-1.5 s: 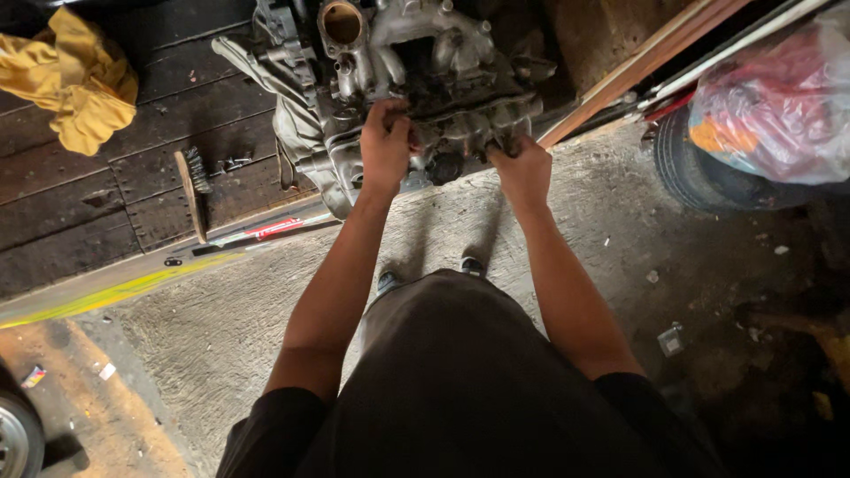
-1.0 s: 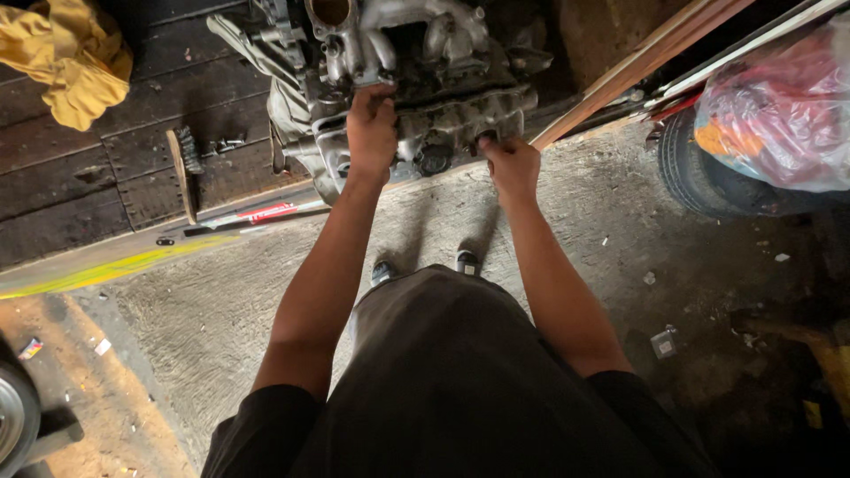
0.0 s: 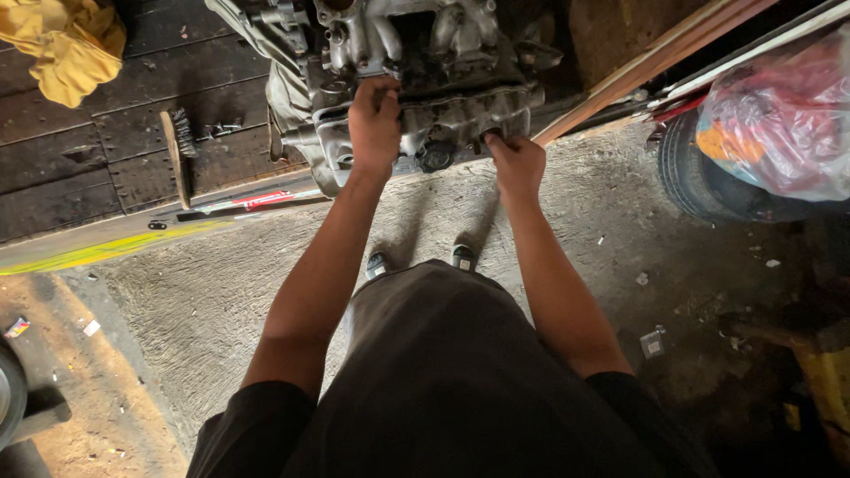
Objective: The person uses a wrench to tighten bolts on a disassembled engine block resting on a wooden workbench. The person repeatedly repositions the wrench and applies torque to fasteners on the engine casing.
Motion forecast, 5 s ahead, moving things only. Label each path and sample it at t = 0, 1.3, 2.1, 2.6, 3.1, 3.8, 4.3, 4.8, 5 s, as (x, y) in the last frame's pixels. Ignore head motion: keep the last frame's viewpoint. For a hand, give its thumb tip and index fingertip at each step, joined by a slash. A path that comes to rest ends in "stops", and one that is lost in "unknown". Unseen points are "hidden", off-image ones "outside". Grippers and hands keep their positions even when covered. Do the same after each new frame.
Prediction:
silver combination wrench: (502, 138) (489, 149) (485, 161) (548, 161) (516, 159) (290, 216) (261, 176) (247, 135) (250, 139)
long thin metal bolt: hidden hidden hidden (544, 161) (499, 174) (175, 252) (150, 179) (134, 130) (144, 126)
left hand: (393, 97)/(397, 90) (433, 156)/(454, 123) (438, 159)/(455, 122) (442, 173)/(449, 124) (402, 199)/(388, 166) (246, 254)/(236, 242) (213, 199)/(199, 186) (230, 185)/(209, 163) (238, 189)/(216, 165)
right hand: (488, 136)/(493, 157) (479, 151)/(481, 164) (474, 165)/(484, 178) (535, 168)/(530, 181) (508, 168)/(507, 184) (287, 230)/(295, 238) (247, 184)/(256, 191) (244, 144)/(245, 147) (245, 147)/(248, 148)

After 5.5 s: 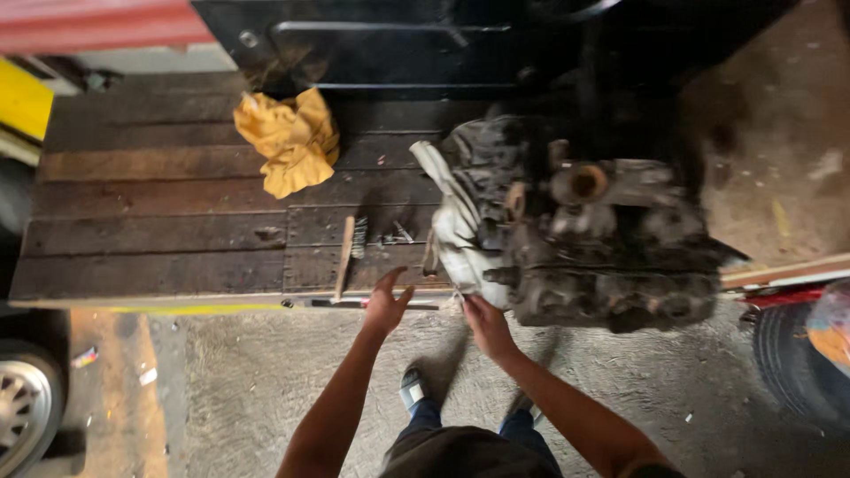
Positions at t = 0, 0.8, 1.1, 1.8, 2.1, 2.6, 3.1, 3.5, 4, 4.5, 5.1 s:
silver combination wrench: (464, 295) (645, 346) (646, 339) (615, 332) (621, 335) (619, 331) (624, 326) (623, 328) (626, 328) (605, 332) (621, 331)
left hand: (413, 289)/(404, 267) (541, 339)/(537, 316) (588, 343)/(599, 317) (594, 359)/(599, 334) (601, 348)/(607, 313) (587, 330)/(606, 297) (581, 319)/(604, 286) (580, 314)/(598, 282) (583, 318)/(602, 290) stops
right hand: (464, 306)/(459, 305) (643, 358)/(636, 347) (645, 349)/(641, 333) (621, 345)/(616, 331) (626, 346)/(625, 338) (623, 342)/(625, 337) (620, 334)/(626, 328) (624, 336)/(631, 327) (629, 335)/(634, 332) (604, 342)/(603, 345) (618, 329)/(622, 324)

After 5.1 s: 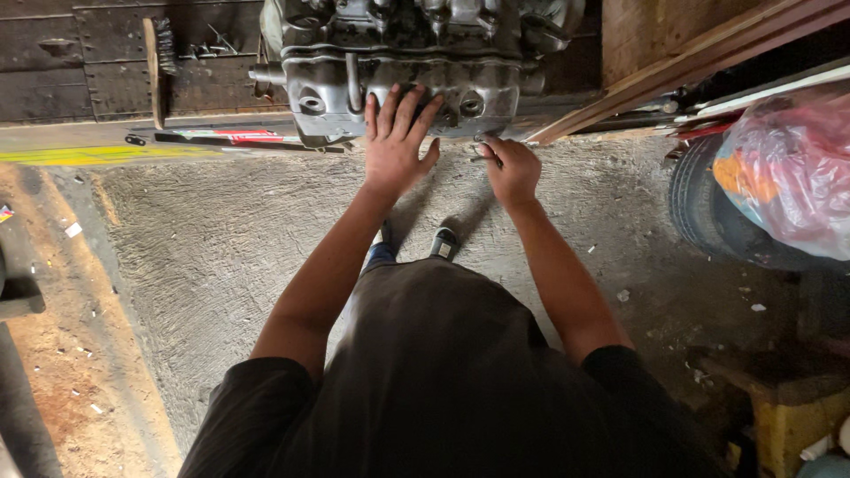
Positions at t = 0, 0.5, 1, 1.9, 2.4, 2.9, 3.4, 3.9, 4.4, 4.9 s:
right hand: (483, 147)/(486, 140) (476, 144)/(485, 137) (475, 144)/(481, 140) (479, 147)/(486, 142) (478, 145)/(486, 145) (486, 152)/(489, 154) (492, 155)/(497, 152) (495, 155)/(502, 149) (476, 141)/(475, 139) (476, 145)/(481, 139)

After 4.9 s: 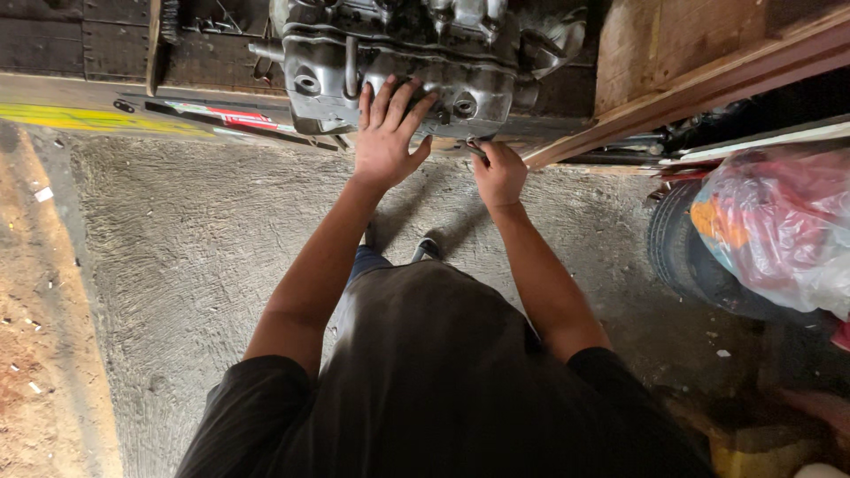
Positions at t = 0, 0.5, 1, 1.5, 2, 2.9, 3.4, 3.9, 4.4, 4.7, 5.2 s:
silver combination wrench: (479, 151) (477, 150) (472, 152) (473, 147) (473, 151) (471, 144) (468, 148) (468, 149) (471, 151) (483, 172) (480, 158)
right hand: (475, 150)/(481, 145) (474, 148)/(480, 144) (476, 153)/(475, 142) (472, 150)/(477, 144) (471, 151)/(475, 141) (468, 144)/(471, 142) (463, 146)/(474, 146) (466, 148)/(473, 147) (476, 148)/(474, 145) (478, 171)/(483, 167) (477, 161)/(482, 158)

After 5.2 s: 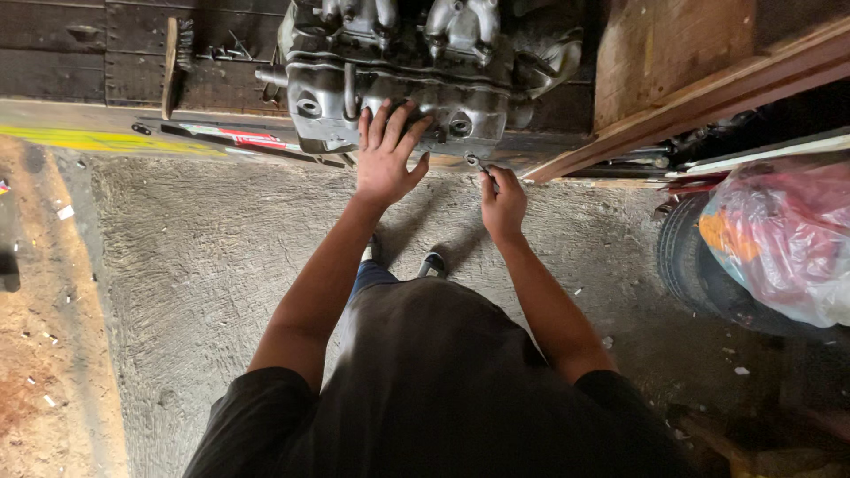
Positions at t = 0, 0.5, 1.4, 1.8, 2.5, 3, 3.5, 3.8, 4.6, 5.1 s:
silver combination wrench: (485, 171) (489, 159) (466, 177) (462, 180) (475, 175) (489, 162) (470, 180) (471, 180) (480, 172) (467, 191)
right hand: (482, 175)/(487, 171) (489, 164)/(498, 168) (468, 183)/(469, 176) (463, 183)/(465, 175) (476, 177)/(476, 168) (500, 172)/(500, 169) (468, 183)/(474, 180) (469, 182)/(473, 177) (483, 180)/(488, 174) (467, 188)/(470, 182)

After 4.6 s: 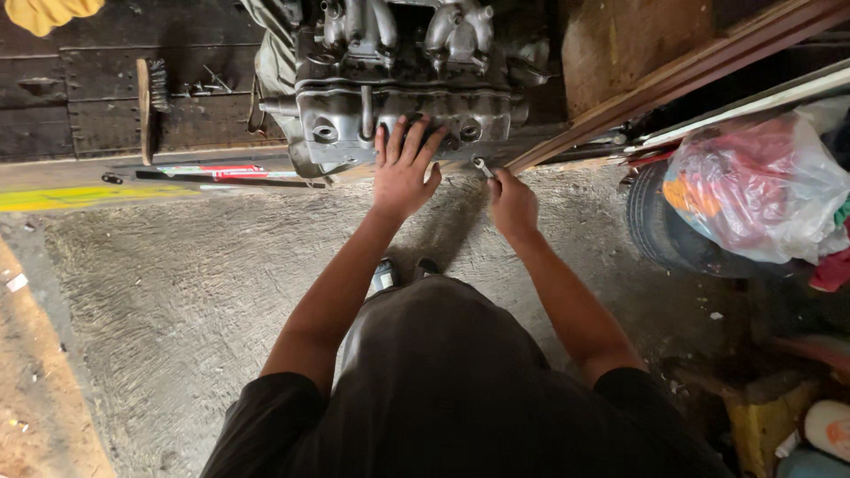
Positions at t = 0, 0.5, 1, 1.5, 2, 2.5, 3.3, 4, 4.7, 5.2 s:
silver combination wrench: (487, 173) (473, 192) (459, 182) (474, 175) (496, 161) (472, 188) (480, 172) (486, 182) (469, 183) (470, 181)
right hand: (491, 180)/(494, 173) (474, 189)/(474, 183) (461, 180)/(461, 172) (470, 176)/(466, 175) (507, 170)/(507, 161) (474, 188)/(472, 186) (478, 178)/(477, 174) (488, 189)/(485, 188) (469, 185)/(466, 182) (471, 183)/(465, 179)

